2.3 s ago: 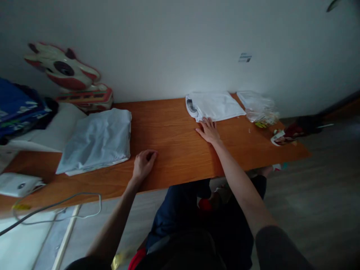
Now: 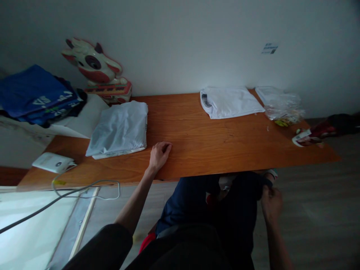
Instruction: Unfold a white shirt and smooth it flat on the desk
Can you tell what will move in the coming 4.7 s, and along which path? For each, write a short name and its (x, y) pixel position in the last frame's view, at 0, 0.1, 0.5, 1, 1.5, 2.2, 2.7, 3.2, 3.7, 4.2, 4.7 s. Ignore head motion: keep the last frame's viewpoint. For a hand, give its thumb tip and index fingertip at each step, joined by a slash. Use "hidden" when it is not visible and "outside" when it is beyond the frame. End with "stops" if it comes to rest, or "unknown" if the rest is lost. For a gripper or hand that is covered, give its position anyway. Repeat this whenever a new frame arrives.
white short-sleeved collared shirt: (120, 128) (120, 128) (120, 128) (114, 119) (192, 144) (191, 142) (191, 143) (192, 143) (192, 143) (194, 173) (198, 158)
dark navy garment: (243, 201) (243, 201) (244, 209) (272, 234) (251, 222) stops
left hand: (171, 146)/(173, 146) (168, 145)/(170, 144) (144, 147)/(137, 137) (106, 127)/(111, 122) (176, 148)/(174, 141) (171, 137)/(171, 135) unknown
right hand: (263, 187)/(257, 185) (249, 183)/(249, 187) (226, 225)/(232, 229) (276, 191)/(274, 190) (253, 181)/(249, 179) (209, 137)/(209, 135) (210, 138)/(209, 135) (210, 138)/(209, 135) (216, 139)/(216, 138) (194, 154)/(198, 144) (229, 142)/(230, 131)

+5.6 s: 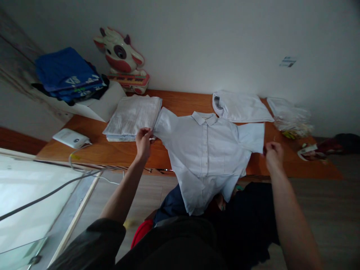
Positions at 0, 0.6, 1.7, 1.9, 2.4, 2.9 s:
white short-sleeved collared shirt: (205, 155) (207, 154) (213, 155) (212, 154) (212, 162) (216, 171)
left hand: (153, 133)/(152, 132) (185, 140)/(178, 125) (189, 133)/(183, 123) (191, 169)/(189, 169) (191, 179)/(190, 180) (197, 187)/(194, 182)
right hand: (267, 142)/(263, 142) (246, 152)/(248, 150) (239, 143)/(245, 136) (256, 174)/(262, 172) (236, 191)/(236, 189) (255, 203)/(256, 188)

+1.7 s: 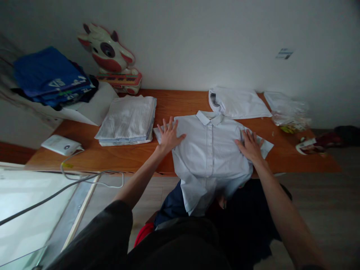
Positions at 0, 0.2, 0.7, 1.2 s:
white short-sleeved collared shirt: (210, 154) (210, 154) (210, 161) (214, 172)
left hand: (185, 134)/(179, 122) (189, 171)/(186, 171) (190, 180)/(189, 181) (196, 188)/(193, 183)
right hand: (237, 141)/(243, 132) (255, 172)/(261, 170) (236, 190)/(236, 187) (256, 202)/(256, 186)

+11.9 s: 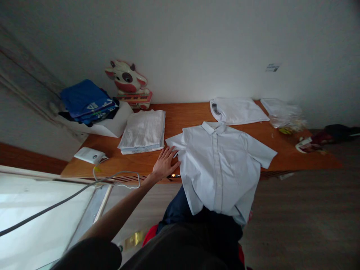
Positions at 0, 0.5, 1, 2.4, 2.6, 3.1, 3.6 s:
left hand: (180, 162)/(179, 152) (179, 162)/(178, 151) (180, 161)/(179, 151) (207, 177)/(213, 184) (196, 163)/(199, 157) (189, 157)/(185, 146) (189, 157)/(184, 146)

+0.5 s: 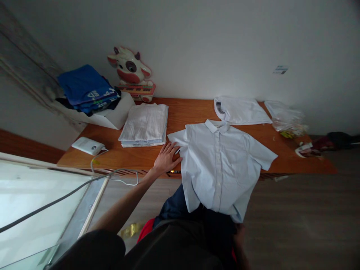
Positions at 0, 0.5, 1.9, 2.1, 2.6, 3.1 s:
left hand: (181, 158)/(181, 148) (181, 158)/(181, 148) (211, 176)/(215, 182) (199, 160)/(201, 154) (191, 154)/(187, 142) (191, 153)/(187, 142)

